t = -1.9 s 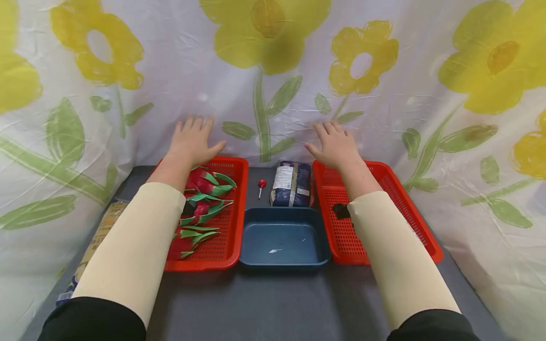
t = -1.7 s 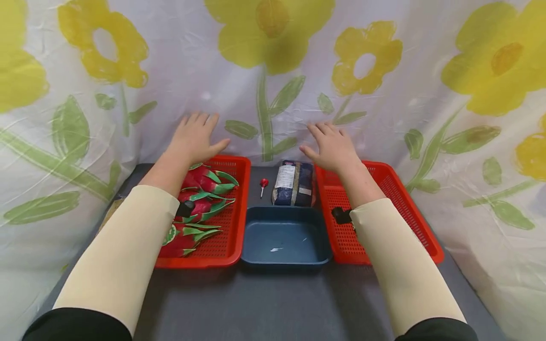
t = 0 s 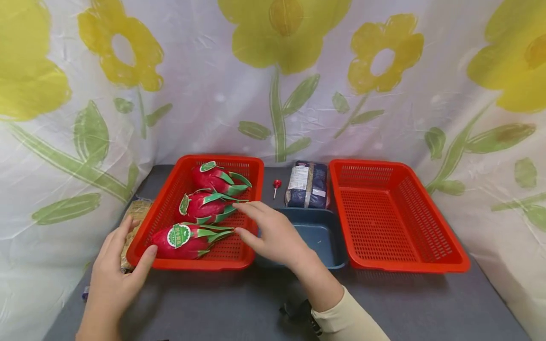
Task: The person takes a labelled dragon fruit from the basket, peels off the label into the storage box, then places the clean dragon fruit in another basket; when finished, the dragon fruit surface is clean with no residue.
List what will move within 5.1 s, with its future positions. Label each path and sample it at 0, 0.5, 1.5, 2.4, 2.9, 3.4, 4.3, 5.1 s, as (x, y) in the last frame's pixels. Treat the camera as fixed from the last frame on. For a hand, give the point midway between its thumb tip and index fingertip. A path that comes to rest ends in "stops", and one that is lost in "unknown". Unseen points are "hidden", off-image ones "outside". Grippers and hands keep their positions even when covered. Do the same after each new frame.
red dragon fruit: (182, 242) (182, 242) (177, 240) (228, 214) (281, 260) (282, 300) (285, 281) (288, 282)
round green and white label: (178, 236) (178, 236) (177, 228) (235, 205) (289, 250) (287, 288) (288, 272) (291, 275)
left hand: (143, 230) (136, 245) (138, 244) (138, 245) (138, 245) (138, 244) (136, 246) (269, 285)
right hand: (229, 217) (194, 234) (194, 234) (251, 207) (300, 253) (297, 290) (296, 274) (298, 273)

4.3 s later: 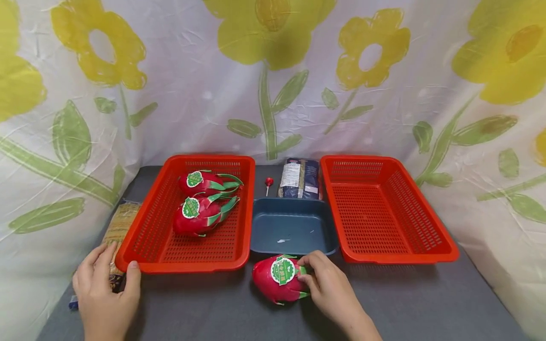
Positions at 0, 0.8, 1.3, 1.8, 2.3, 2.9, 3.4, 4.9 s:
round green and white label: (283, 270) (285, 273) (284, 273) (284, 273) (282, 274) (279, 226) (278, 234) (278, 242)
left hand: (124, 250) (264, 284) (266, 279) stops
right hand: (291, 272) (292, 271) (292, 271) (278, 261) (274, 263) (276, 222) (277, 233) (303, 238)

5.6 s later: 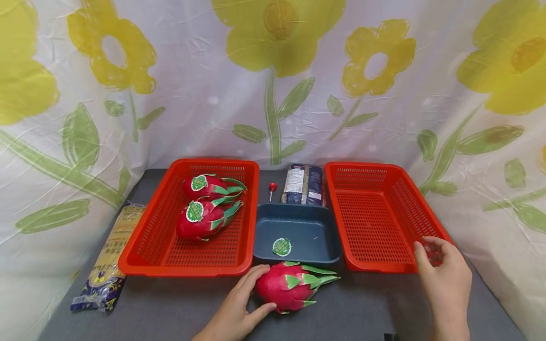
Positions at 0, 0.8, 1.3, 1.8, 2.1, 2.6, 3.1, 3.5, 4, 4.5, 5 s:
red dragon fruit: (286, 288) (291, 291) (294, 288) (319, 283) (346, 244) (384, 229) (378, 250) (377, 249) (377, 250) (370, 249) (370, 249)
left hand: (271, 284) (286, 292) (290, 287) (308, 272) (333, 233) (375, 214) (374, 241) (372, 242) (374, 240) (334, 249) (250, 260)
right hand: (410, 240) (446, 252) (444, 251) stops

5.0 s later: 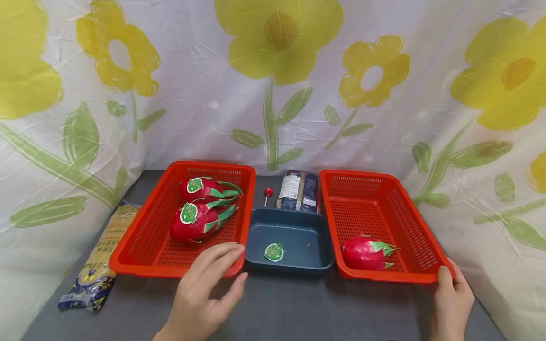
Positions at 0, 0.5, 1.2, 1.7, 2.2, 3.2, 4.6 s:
red dragon fruit: (194, 222) (194, 222) (194, 222) (194, 222) (194, 222) (195, 220) (188, 212)
left hand: (240, 261) (123, 244) (114, 249) stops
right hand: (433, 259) (433, 258) (442, 259) (405, 220) (326, 192) (202, 204) (201, 210)

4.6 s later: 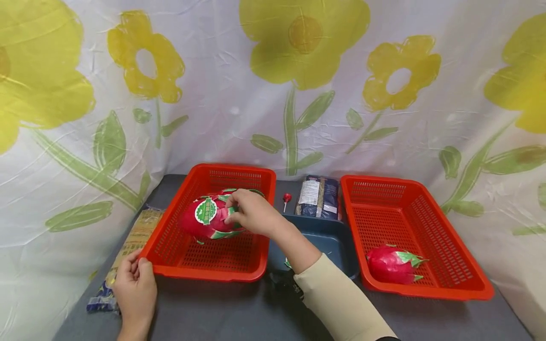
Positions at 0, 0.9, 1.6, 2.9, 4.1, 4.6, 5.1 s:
red dragon fruit: (210, 217) (279, 245) (296, 305) (294, 300) stops
round green and white label: (206, 210) (285, 235) (298, 295) (296, 288) (295, 290) (292, 291) (311, 249)
left hand: (139, 252) (139, 252) (139, 251) (256, 281) (282, 293) stops
right hand: (222, 215) (299, 246) (310, 301) (307, 293) (293, 278) (285, 278) (306, 243)

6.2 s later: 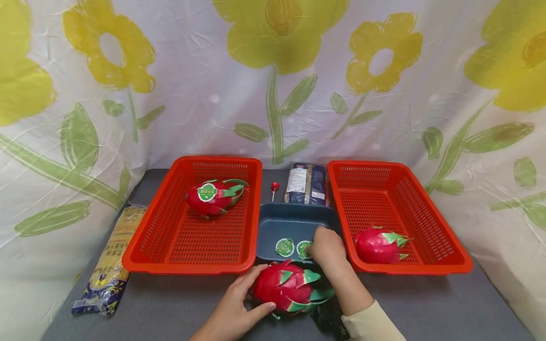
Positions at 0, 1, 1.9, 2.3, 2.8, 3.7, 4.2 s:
red dragon fruit: (285, 288) (285, 290) (287, 295) (287, 297) (301, 290) (365, 202) (376, 205)
left hand: (269, 281) (273, 284) (278, 284) (279, 288) (282, 273) (347, 186) (363, 189)
right hand: (303, 243) (354, 236) (456, 251) (451, 251) stops

